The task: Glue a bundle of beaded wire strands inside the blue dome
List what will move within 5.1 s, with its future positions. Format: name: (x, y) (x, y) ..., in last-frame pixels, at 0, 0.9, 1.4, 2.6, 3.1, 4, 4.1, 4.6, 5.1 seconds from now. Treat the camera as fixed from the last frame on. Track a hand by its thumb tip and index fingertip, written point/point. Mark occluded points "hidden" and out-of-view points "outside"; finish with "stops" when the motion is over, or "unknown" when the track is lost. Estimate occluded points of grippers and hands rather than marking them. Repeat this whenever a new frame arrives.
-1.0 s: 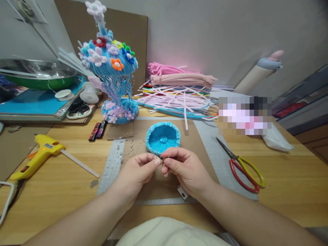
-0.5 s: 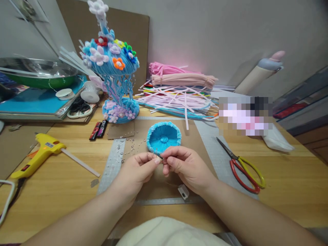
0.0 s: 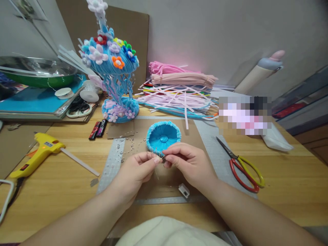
right hand: (166, 155)/(163, 156) (169, 155)/(167, 161) (167, 158)/(165, 161) (157, 165)/(159, 170) (158, 169)/(161, 171) (163, 160)/(166, 164) (165, 155)/(167, 160) (166, 152)/(168, 157) (166, 154)/(167, 153)

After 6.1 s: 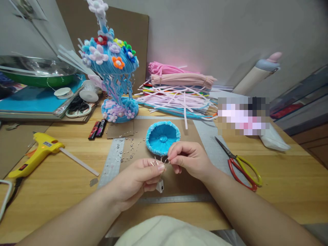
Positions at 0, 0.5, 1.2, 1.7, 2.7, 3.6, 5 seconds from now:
coiled wire string lights with white battery box: (162, 163) (156, 158) (158, 158) (158, 157) (160, 160) (162, 162) (162, 159)
left hand: (169, 166)/(159, 176) (160, 153)/(153, 167) (163, 154)/(158, 165) (160, 152)/(155, 161) (164, 159)/(159, 163) (164, 161)/(160, 166) (164, 158)/(160, 152)
right hand: (169, 160)/(172, 162) (155, 167)/(158, 167) (158, 168)/(160, 168) (163, 156)/(164, 160) (164, 158)/(162, 157) (167, 163)/(164, 163) (165, 156)/(166, 157)

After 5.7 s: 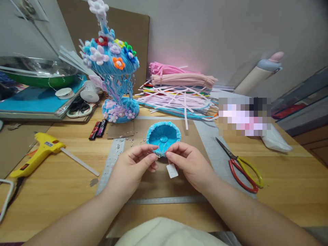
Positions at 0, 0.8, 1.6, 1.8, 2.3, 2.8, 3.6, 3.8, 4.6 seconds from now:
coiled wire string lights with white battery box: (161, 155) (163, 175) (160, 168) (161, 168) (162, 161) (161, 158) (162, 162) (162, 164) (166, 180)
left hand: (158, 154)/(158, 149) (169, 167)/(162, 167) (160, 164)/(156, 168) (159, 164)/(157, 167) (168, 166)/(164, 158) (163, 157)/(162, 162) (166, 162)/(162, 169) (169, 168)/(165, 175) (172, 187)/(171, 192)
right hand: (165, 153)/(168, 155) (161, 175)/(165, 174) (160, 175)/(159, 173) (162, 168)/(162, 171) (165, 161)/(169, 166) (163, 160)/(166, 168) (160, 166)/(168, 163) (164, 170)/(162, 159) (166, 178)/(165, 178)

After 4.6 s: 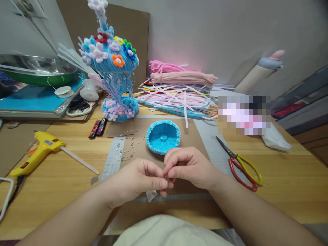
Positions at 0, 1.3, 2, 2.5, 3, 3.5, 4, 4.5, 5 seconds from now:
coiled wire string lights with white battery box: (166, 178) (166, 174) (164, 165) (162, 163) (161, 158) (163, 166) (164, 164) (162, 163) (163, 167)
left hand: (172, 185)/(171, 189) (171, 175)/(171, 187) (166, 167)/(169, 179) (167, 168)/(163, 172) (166, 161)/(165, 166) (160, 167)/(164, 172) (160, 163)/(158, 170) (160, 163)/(157, 167) (159, 168)/(160, 174)
right hand: (166, 176)/(165, 176) (167, 167)/(168, 173) (166, 161)/(167, 170) (163, 161)/(161, 163) (162, 164)/(162, 166) (162, 170)/(168, 173) (167, 164)/(169, 168) (168, 166)/(168, 173) (169, 168)/(166, 173)

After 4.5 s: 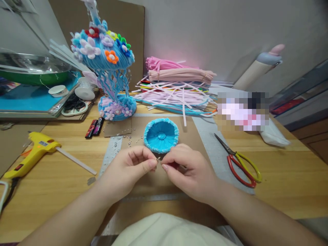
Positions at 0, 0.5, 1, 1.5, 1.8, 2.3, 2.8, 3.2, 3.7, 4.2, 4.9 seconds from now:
coiled wire string lights with white battery box: (159, 162) (161, 167) (166, 173) (160, 160) (160, 161) (160, 159) (166, 169) (160, 162) (164, 163) stops
left hand: (158, 162)/(155, 167) (157, 167)/(158, 174) (162, 174)/(161, 180) (156, 159)/(157, 165) (158, 161)/(156, 166) (157, 160)/(159, 164) (160, 170)/(165, 176) (160, 161)/(158, 163) (160, 166)/(161, 167) (154, 168)/(162, 165) (163, 166)/(160, 168)
right hand: (166, 166)/(165, 173) (167, 167)/(164, 172) (162, 168)/(166, 173) (167, 168)/(166, 175) (169, 167)/(167, 176) (167, 166)/(165, 172) (167, 164)/(167, 169) (164, 167)/(164, 169) (165, 163)/(166, 164) stops

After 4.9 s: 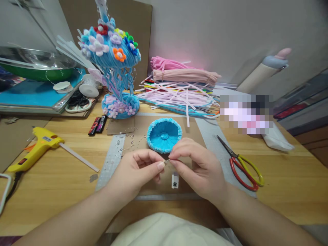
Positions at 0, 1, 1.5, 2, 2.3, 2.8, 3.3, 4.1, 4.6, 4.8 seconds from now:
coiled wire string lights with white battery box: (167, 163) (168, 167) (166, 164) (166, 163) (169, 168) (168, 171) (168, 168) (164, 161) stops
left hand: (167, 165)/(164, 168) (165, 168)/(165, 170) (168, 166)/(165, 168) (167, 164)/(163, 167) (170, 169)/(165, 172) (168, 172)/(168, 176) (168, 169)/(163, 173) (166, 161)/(161, 166) (161, 160)/(158, 165) (160, 162)/(159, 166)
right hand: (173, 162)/(171, 164) (175, 164)/(175, 171) (171, 164)/(171, 166) (172, 164)/(168, 168) (170, 166)/(171, 167) (170, 170)/(171, 173) (170, 165)/(169, 167) (168, 165)/(168, 171) (169, 167)/(166, 171) (170, 167)/(166, 171)

